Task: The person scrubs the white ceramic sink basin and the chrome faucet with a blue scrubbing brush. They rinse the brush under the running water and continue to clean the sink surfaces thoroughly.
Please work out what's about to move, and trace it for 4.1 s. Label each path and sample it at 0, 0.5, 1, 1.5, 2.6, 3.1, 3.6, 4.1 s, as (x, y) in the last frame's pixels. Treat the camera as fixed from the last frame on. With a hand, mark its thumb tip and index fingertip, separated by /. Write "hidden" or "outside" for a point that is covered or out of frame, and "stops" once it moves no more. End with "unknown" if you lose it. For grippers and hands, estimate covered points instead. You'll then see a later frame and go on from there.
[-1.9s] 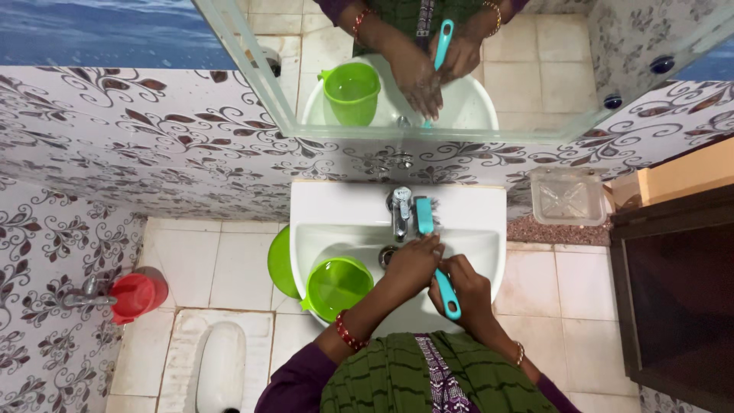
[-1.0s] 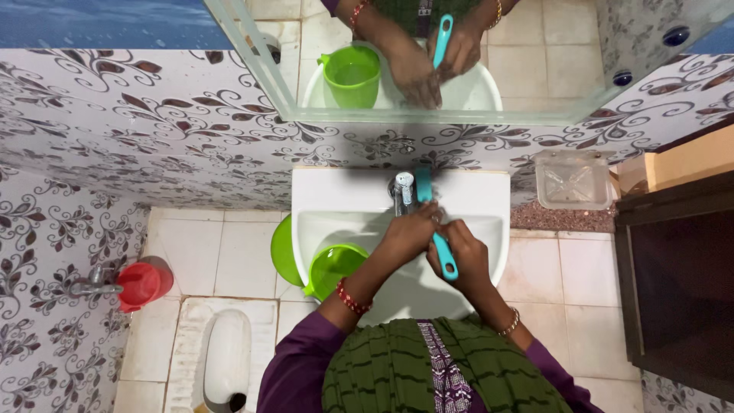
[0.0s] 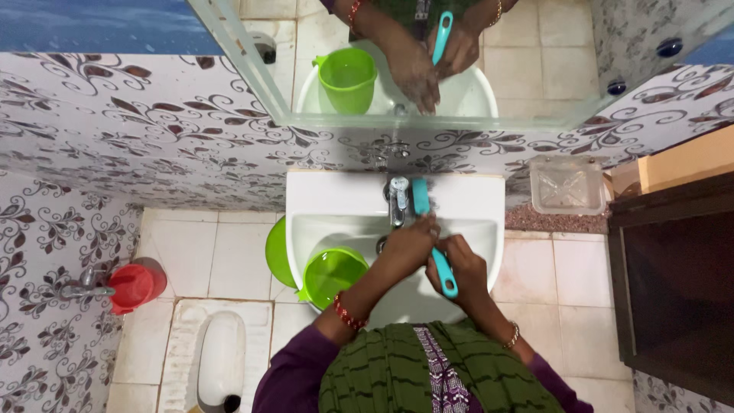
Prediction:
turquoise blue scrubbing brush: (432, 239) (433, 252) (437, 258) (413, 286) (396, 258) (393, 247) (391, 242) (388, 227)
left hand: (427, 247)/(433, 233) (427, 261)/(436, 243) (433, 266)/(444, 251) (420, 305)/(417, 267) (392, 261)/(394, 249) (387, 252)/(393, 236) (385, 250)/(393, 232) (384, 237)/(389, 214)
right hand: (430, 261)/(436, 245) (429, 272)/(437, 256) (436, 279)/(441, 267) (425, 308)/(421, 288) (398, 281)/(402, 262) (393, 271)/(399, 255) (392, 265)/(397, 247) (389, 253)/(395, 234)

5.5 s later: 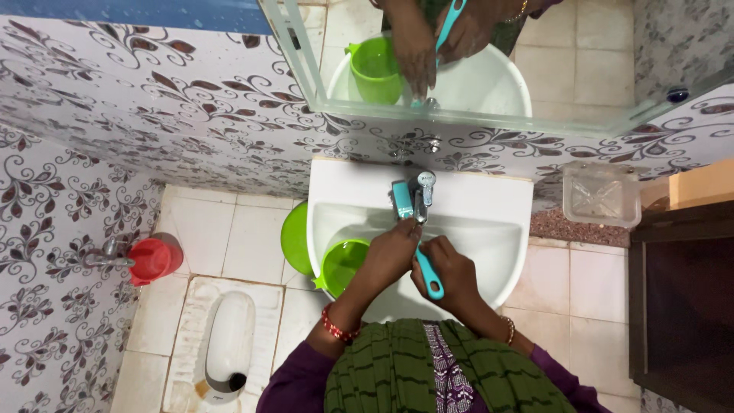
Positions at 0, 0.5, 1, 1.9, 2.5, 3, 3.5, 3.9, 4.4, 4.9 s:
turquoise blue scrubbing brush: (415, 241) (409, 227) (410, 211) (408, 234) (412, 239) (412, 234) (410, 220) (409, 216) (412, 238) (411, 241)
left hand: (413, 241)/(415, 231) (401, 234)/(418, 217) (401, 224)/(411, 211) (399, 248)/(414, 222) (409, 243)/(416, 228) (408, 237)/(413, 223) (405, 225)/(412, 209) (406, 231)/(414, 209) (413, 248)/(419, 223) (411, 247)/(417, 223)
right hand: (413, 265)/(421, 249) (407, 248)/(415, 233) (403, 230)/(414, 218) (404, 255)/(413, 240) (411, 261)/(419, 244) (411, 260)/(418, 242) (407, 245)/(416, 229) (405, 242)/(414, 223) (409, 261)/(419, 243) (409, 268)/(419, 248)

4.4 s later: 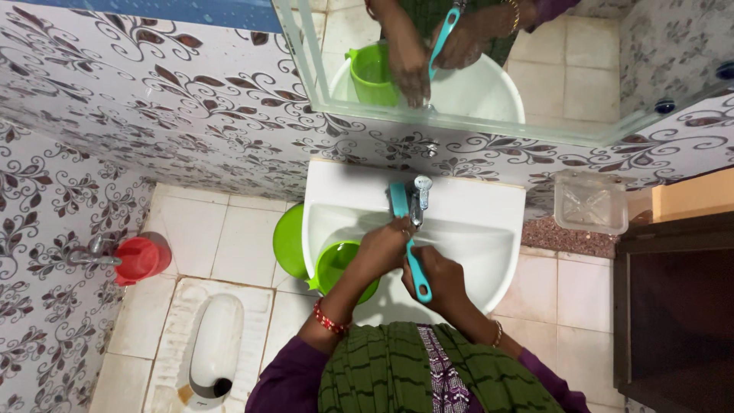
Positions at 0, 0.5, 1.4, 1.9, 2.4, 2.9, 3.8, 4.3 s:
turquoise blue scrubbing brush: (407, 243) (406, 246) (404, 207) (405, 229) (405, 241) (405, 248) (409, 246) (413, 252)
left hand: (408, 253)/(414, 229) (406, 252)/(412, 229) (400, 217)/(409, 193) (395, 239)/(410, 213) (399, 253)/(409, 229) (400, 258)/(410, 234) (400, 261)/(413, 235) (406, 270)/(418, 241)
right hand: (404, 266)/(414, 248) (404, 273)/(414, 254) (399, 233)/(410, 213) (398, 254)/(410, 237) (399, 269)/(410, 255) (396, 272)/(409, 259) (402, 269)/(414, 257) (407, 275)/(418, 260)

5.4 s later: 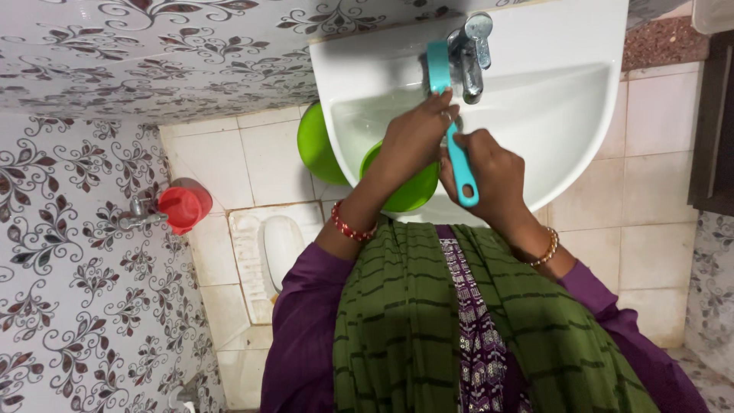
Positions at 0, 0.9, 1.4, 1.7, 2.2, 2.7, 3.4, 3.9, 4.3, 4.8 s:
turquoise blue scrubbing brush: (450, 124) (440, 99) (440, 106) (446, 134) (443, 112) (438, 104) (447, 129) (446, 113) (447, 106) (450, 123)
left hand: (439, 149)/(453, 110) (435, 121)/(447, 83) (433, 125)/(444, 93) (438, 148)/(451, 112) (438, 130)/(450, 90) (440, 120)/(444, 85) (439, 152)/(449, 110) (447, 130)/(453, 92) (447, 127)/(452, 87) (445, 146)/(453, 104)
right hand: (444, 159)/(459, 140) (436, 136)/(450, 114) (435, 138)/(450, 123) (442, 164)/(458, 147) (438, 146)/(454, 126) (433, 141)/(449, 115) (443, 165)/(458, 144) (443, 146)/(461, 123) (442, 142)/(459, 118) (447, 156)/(463, 136)

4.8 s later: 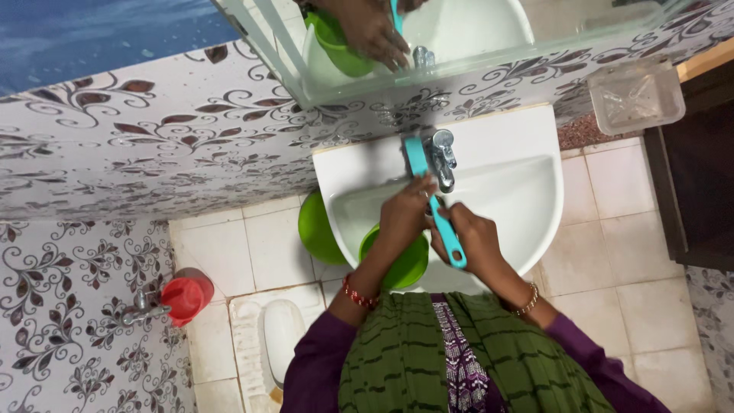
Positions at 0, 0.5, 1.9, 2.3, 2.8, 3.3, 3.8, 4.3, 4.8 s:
turquoise blue scrubbing brush: (434, 203) (437, 213) (430, 185) (437, 211) (436, 218) (436, 211) (433, 193) (431, 187) (432, 196)
left hand: (432, 222)/(435, 187) (436, 233)/(439, 197) (435, 201)/(433, 169) (437, 230)/(438, 194) (437, 238)/(437, 199) (435, 229)/(436, 192) (434, 212)/(433, 177) (436, 203)/(432, 171) (436, 212)/(433, 178)
right hand: (433, 231)/(445, 214) (439, 243)/(450, 226) (430, 215)/(442, 196) (438, 242)/(449, 224) (441, 248)/(449, 229) (437, 240)/(448, 223) (435, 222)/(446, 204) (431, 215)/(442, 197) (432, 222)/(444, 207)

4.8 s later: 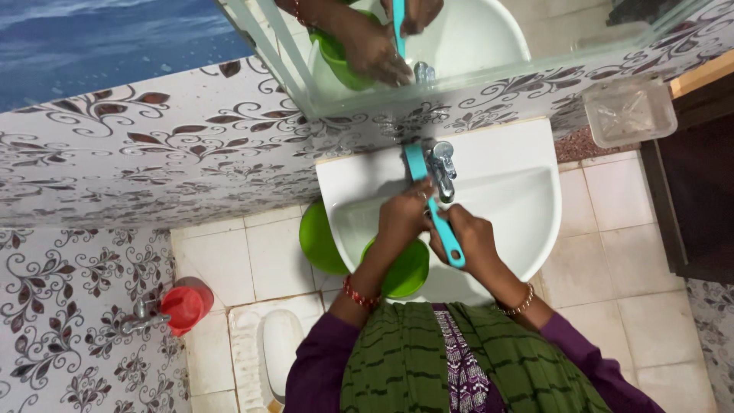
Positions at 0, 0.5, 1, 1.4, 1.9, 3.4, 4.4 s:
turquoise blue scrubbing brush: (432, 205) (436, 224) (438, 229) (432, 198) (428, 193) (435, 226) (431, 194)
left hand: (436, 220)/(433, 188) (435, 244)/(437, 206) (438, 251)/(438, 212) (431, 214)/(432, 181) (429, 213)/(430, 179) (431, 244)/(435, 210) (434, 214)/(434, 181)
right hand: (432, 230)/(444, 216) (435, 254)/(447, 237) (443, 260)/(449, 240) (433, 227)/(444, 210) (428, 222)/(440, 202) (437, 257)/(447, 236) (431, 224)/(442, 206)

